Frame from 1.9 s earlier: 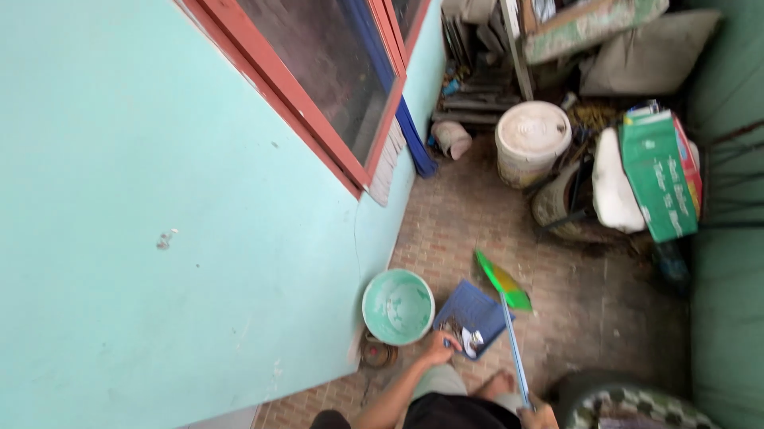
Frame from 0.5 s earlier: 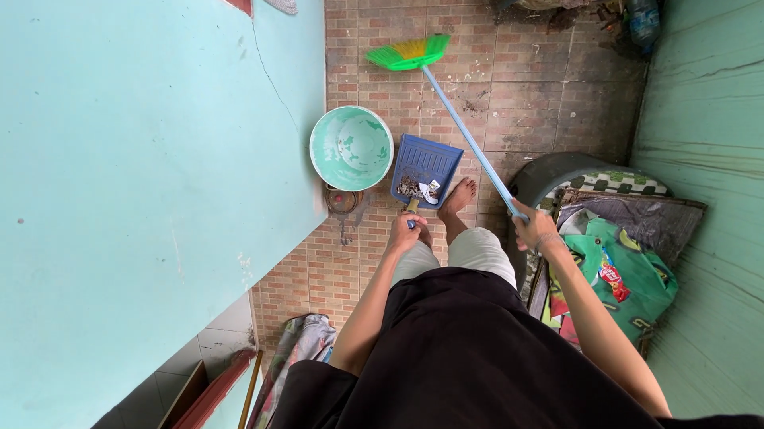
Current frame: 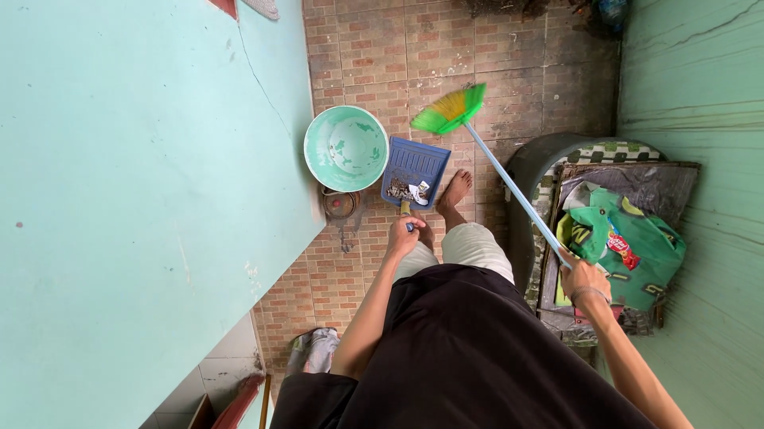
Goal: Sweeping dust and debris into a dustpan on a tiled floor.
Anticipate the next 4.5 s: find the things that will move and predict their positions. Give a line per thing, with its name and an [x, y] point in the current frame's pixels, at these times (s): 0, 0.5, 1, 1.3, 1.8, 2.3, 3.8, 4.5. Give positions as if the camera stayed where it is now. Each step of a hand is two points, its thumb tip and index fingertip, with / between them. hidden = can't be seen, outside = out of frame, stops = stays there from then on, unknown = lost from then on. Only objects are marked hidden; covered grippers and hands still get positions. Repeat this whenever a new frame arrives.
green broom with light blue handle: [497, 166] [484, 130] [496, 213] [522, 196] [498, 217] [523, 198] [492, 210] [557, 216]
blue dustpan with yellow handle: [414, 174] [417, 177] [426, 181] [434, 174] [437, 159] [433, 161] [422, 179] [450, 154]
left hand: [415, 229]/[423, 225] [412, 227]/[419, 225] [418, 224]/[424, 222] [421, 206]/[426, 204] [421, 181]/[422, 179] [419, 195]/[419, 191] [405, 223]/[408, 217] [410, 257]/[402, 255]
right hand: [565, 267]/[562, 247] [516, 241]/[521, 223] [527, 317]/[528, 299] [534, 323]/[538, 306] [534, 332]/[542, 314] [556, 311]/[563, 287] [552, 336]/[558, 312] [563, 320]/[573, 301]

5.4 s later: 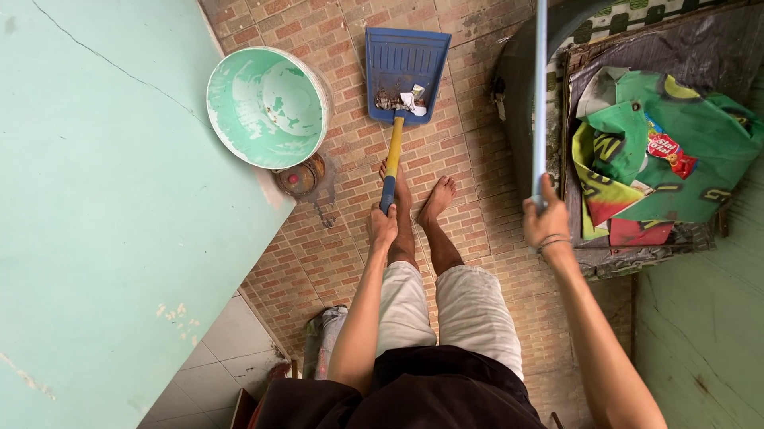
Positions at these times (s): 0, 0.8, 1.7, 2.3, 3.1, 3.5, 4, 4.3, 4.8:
green broom with light blue handle: [541, 83] [518, 126] [489, 201] [481, 261] [426, 240] [472, 306] [408, 285] [496, 305] [507, 287]
blue dustpan with yellow handle: [405, 77] [398, 127] [375, 202] [386, 237] [391, 258] [373, 262] [378, 269] [378, 266] [391, 278]
left hand: [395, 205]/[386, 212] [377, 214]/[375, 206] [371, 265]/[367, 257] [394, 290]/[387, 282] [385, 304]/[375, 293] [372, 314]/[359, 303] [367, 321]/[356, 312] [363, 326]/[353, 316] [362, 330]/[353, 320]
right hand: [533, 200]/[549, 172] [548, 279]/[558, 242] [574, 356]/[572, 314] [548, 379]/[544, 350] [483, 328]/[480, 306] [570, 421]/[564, 393] [499, 371]/[493, 348] [576, 426]/[572, 400] [559, 393]/[557, 372]

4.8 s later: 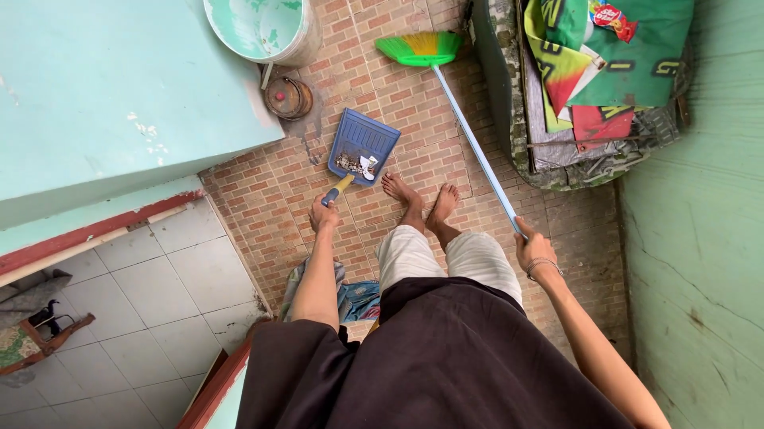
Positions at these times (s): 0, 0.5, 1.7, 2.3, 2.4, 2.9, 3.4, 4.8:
green broom with light blue handle: [466, 129] [498, 202] [495, 312] [385, 216] [370, 201] [414, 183] [362, 207] [387, 144]
blue dustpan with yellow handle: [362, 149] [370, 159] [342, 162] [341, 162] [340, 165] [342, 162] [346, 172] [344, 168]
left hand: [332, 200]/[324, 192] [332, 209]/[326, 201] [288, 214]/[283, 203] [288, 213]/[273, 197] [287, 214]/[272, 196] [279, 220]/[275, 205] [285, 230]/[279, 218] [336, 262]/[306, 252]
right hand: [519, 235]/[518, 219] [567, 315]/[564, 296] [472, 407]/[485, 390] [350, 284]/[355, 273] [346, 282]/[350, 267] [388, 286]/[410, 262] [371, 317]/[385, 284] [449, 222]/[448, 205]

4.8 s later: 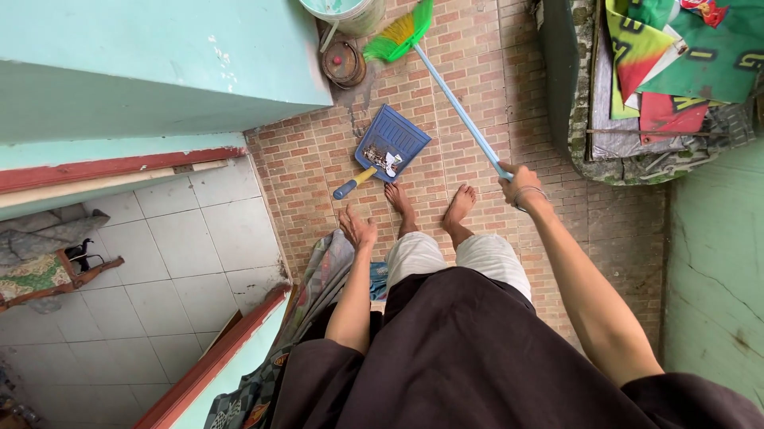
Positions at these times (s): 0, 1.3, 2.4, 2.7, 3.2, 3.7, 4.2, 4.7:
green broom with light blue handle: [449, 95] [479, 94] outside outside outside outside outside outside
left hand: [373, 218]/[346, 203] [355, 225]/[356, 210] [375, 185]/[370, 176] [386, 182]/[384, 183] [369, 76]/[367, 74] outside outside outside
right hand: [501, 184]/[502, 167] [485, 186]/[491, 175] outside [554, 27]/[567, 11] outside outside outside outside

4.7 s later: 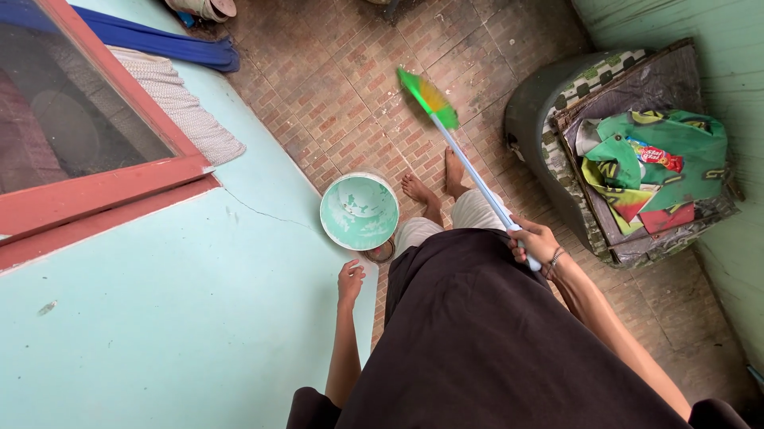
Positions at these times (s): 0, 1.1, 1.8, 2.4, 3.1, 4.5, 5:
green broom with light blue handle: [468, 166] [441, 145] [301, 124] [404, 143] [369, 144] [464, 112] [338, 50]
left hand: [362, 266]/[358, 258] [388, 220]/[383, 210] [356, 157]/[360, 143] [484, 204]/[482, 196] [441, 167]/[435, 173] [544, 155]/[536, 152] [399, 98]/[398, 92]
right hand: [510, 233]/[510, 216] [539, 210]/[529, 190] [375, 174]/[361, 157] [509, 232]/[501, 209] [449, 200]/[434, 182] [580, 167]/[564, 148] [432, 104]/[420, 91]

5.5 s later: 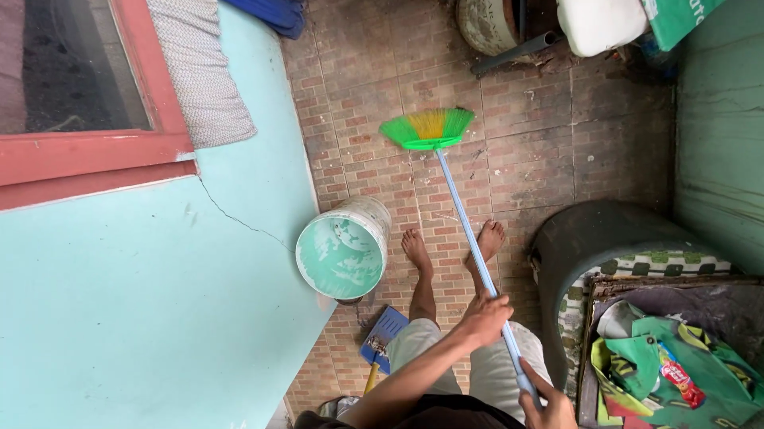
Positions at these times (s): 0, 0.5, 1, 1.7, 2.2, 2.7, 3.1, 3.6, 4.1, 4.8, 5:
green broom with light blue handle: [466, 224] [412, 151] [509, 281] [669, 258] [439, 254] [473, 267] [372, 254] [314, 248] [392, 263] [338, 250] [364, 231]
left hand: [495, 324]/[499, 325] [435, 219]/[448, 213] [522, 366]/[540, 366] [627, 328]/[624, 329] [461, 326]/[454, 327] [487, 344]/[489, 346] [397, 314]/[405, 310] [369, 328]/[360, 319] [484, 324]/[475, 311] [428, 281]/[427, 273] [447, 272]/[441, 260]
right hand: [521, 393]/[519, 366] [454, 277]/[453, 250] outside/[576, 417] [601, 343]/[609, 331] [447, 358]/[452, 332] [462, 395]/[466, 365] [371, 342]/[377, 333] [363, 346]/[370, 308] [483, 383]/[463, 343] [449, 336]/[422, 312] [459, 321]/[446, 298]

